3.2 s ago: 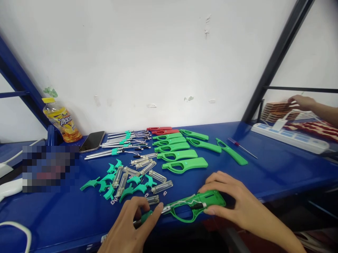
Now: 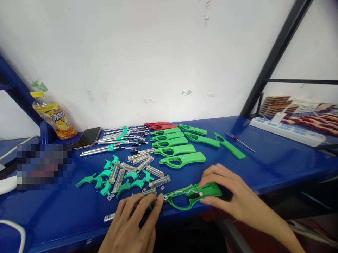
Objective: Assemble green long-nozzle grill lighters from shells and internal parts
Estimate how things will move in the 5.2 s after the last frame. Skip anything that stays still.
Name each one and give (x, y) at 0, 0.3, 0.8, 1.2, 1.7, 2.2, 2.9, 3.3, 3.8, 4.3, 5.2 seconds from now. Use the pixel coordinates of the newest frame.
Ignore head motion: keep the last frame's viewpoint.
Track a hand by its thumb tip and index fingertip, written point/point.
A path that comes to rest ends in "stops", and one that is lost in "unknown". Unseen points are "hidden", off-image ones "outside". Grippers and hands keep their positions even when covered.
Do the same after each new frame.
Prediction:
metal nozzle tube with teal slider and wires: (164, 198) (164, 196) (164, 197) (156, 200) (124, 205) stops
teal plastic trigger: (138, 183) (138, 183) (138, 183) (138, 183) (138, 183) (145, 175) (186, 195) (187, 194) stops
left hand: (145, 216)/(164, 197) (145, 214)/(164, 195) (146, 215)/(165, 197) (135, 207)/(156, 188) (133, 180)/(144, 168) (135, 173)/(144, 173) (164, 192)/(184, 189) (176, 190)/(182, 192) (162, 192)/(184, 187) (164, 190)/(183, 188) (180, 197)/(187, 190)
right hand: (200, 199)/(200, 192) (196, 197)/(195, 196) (197, 195)/(194, 197) (198, 196)/(195, 198) (197, 195)/(194, 197) (197, 195)/(195, 197) (197, 195)/(195, 196) (197, 194)/(195, 197) (198, 193)/(196, 195) (198, 193)/(195, 193) (197, 195)/(196, 197)

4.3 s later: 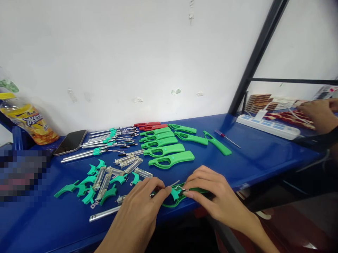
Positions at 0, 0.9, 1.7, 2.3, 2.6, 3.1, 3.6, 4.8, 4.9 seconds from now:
metal nozzle tube with teal slider and wires: (106, 213) (106, 213) (106, 213) (146, 198) (151, 198) (143, 201) stops
clear plastic gas tank: (125, 200) (125, 200) (125, 200) (125, 200) (125, 200) (125, 200) (129, 197) (140, 193) (142, 186)
left hand: (151, 193)/(171, 189) (167, 199)/(175, 191) (166, 197)/(174, 193) (135, 193)/(146, 201) (137, 196)/(147, 202) (124, 183)/(131, 188) (125, 186)/(130, 193) (138, 183)/(151, 183) (135, 180)/(146, 172)
right hand: (185, 193)/(182, 193) (184, 194)/(183, 197) (186, 195)/(183, 196) (183, 198)/(180, 191) (184, 199)/(181, 193) (186, 193)/(182, 187) (188, 190)/(182, 187) (149, 200)/(144, 188) (156, 184)/(151, 182)

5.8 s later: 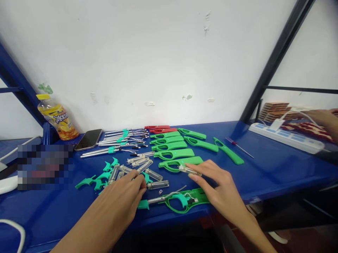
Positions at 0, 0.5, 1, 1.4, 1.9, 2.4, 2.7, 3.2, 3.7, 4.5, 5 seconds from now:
metal nozzle tube with teal slider and wires: (154, 201) (154, 201) (154, 201) (154, 201) (154, 201) (154, 201) (154, 201) (154, 201) (119, 208) stops
clear plastic gas tank: (191, 171) (185, 181) (185, 183) (186, 185) (186, 186) (184, 191) (185, 190) (206, 169) (205, 186) (208, 187) (212, 203)
small metal valve lever: hidden (155, 175) (172, 183) (174, 185) (175, 187) (176, 193) (177, 191) (197, 167) (207, 193) (212, 195) (221, 217)
left hand: (140, 185)/(143, 194) (156, 175)/(160, 177) (173, 181)/(173, 181) (175, 180)/(173, 189) (176, 181)/(172, 190) (179, 185)/(158, 199) (179, 184)/(160, 198) (169, 189)/(181, 189) (167, 192)/(177, 196) (164, 192)/(174, 195) (152, 197)/(173, 191)
right hand: (191, 174)/(184, 166) (191, 182)/(179, 172) (189, 185)/(180, 181) (190, 186)/(181, 182) (189, 186)/(180, 182) (188, 189)/(182, 194) (190, 190)/(180, 188) (200, 169)/(203, 174) (187, 184)/(200, 187) (187, 185)/(204, 189) (185, 205)/(208, 202)

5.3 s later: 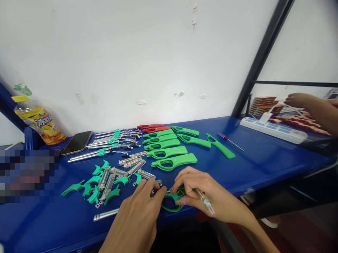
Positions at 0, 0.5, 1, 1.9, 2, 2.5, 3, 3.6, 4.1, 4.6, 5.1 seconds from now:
clear plastic gas tank: (204, 200) (204, 199) (205, 200) (206, 201) (206, 201) (205, 201) (207, 198) (208, 197) (209, 183) (200, 167) (190, 173)
small metal valve lever: (213, 212) (213, 212) (213, 212) (214, 213) (214, 213) (213, 213) (214, 210) (216, 210) (214, 192) (197, 170) (182, 177)
left hand: (143, 203)/(167, 191) (147, 202)/(163, 200) (157, 195)/(162, 197) (155, 191)/(162, 194) (158, 192)/(163, 197) (158, 195)/(166, 198) (153, 196)/(164, 199) (151, 199)/(166, 199) (165, 189)/(175, 186) (167, 183)/(174, 181) (166, 182)/(173, 179)
right hand: (176, 202)/(201, 200) (176, 202)/(201, 201) (176, 201)/(200, 200) (176, 202)/(201, 199) (177, 202)/(201, 200) (177, 201)/(200, 199) (178, 192)/(202, 194) (179, 188)/(203, 194) (182, 179)/(203, 183) (179, 181)/(193, 165) (186, 174)/(185, 179)

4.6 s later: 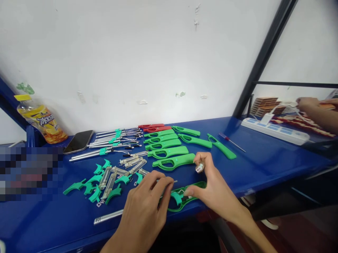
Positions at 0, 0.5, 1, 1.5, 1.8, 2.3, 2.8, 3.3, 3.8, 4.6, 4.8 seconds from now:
clear plastic gas tank: (201, 167) (191, 173) (189, 180) (189, 180) (188, 181) (188, 182) (189, 180) (188, 182) (189, 182) (193, 175) (194, 177)
small metal valve lever: (198, 170) (183, 177) (179, 183) (179, 182) (177, 183) (177, 184) (177, 182) (177, 184) (177, 184) (182, 181) (184, 184)
left hand: (168, 183)/(175, 181) (167, 182)/(174, 178) (168, 185)/(175, 179) (167, 185)/(175, 179) (164, 185)/(175, 180) (165, 187)/(176, 182) (170, 183)/(174, 181) (170, 185)/(175, 183) (171, 185)/(176, 183) (162, 191)/(170, 191) (156, 195)/(169, 195)
right hand: (180, 181)/(194, 166) (187, 174)/(187, 179) (183, 180)/(183, 184) (183, 180)/(182, 183) (183, 182)/(183, 185) (180, 183)/(181, 186) (182, 181)/(182, 185) (182, 184)/(182, 186) (181, 185)/(181, 186) (187, 176)/(187, 178) (188, 175)/(184, 175)

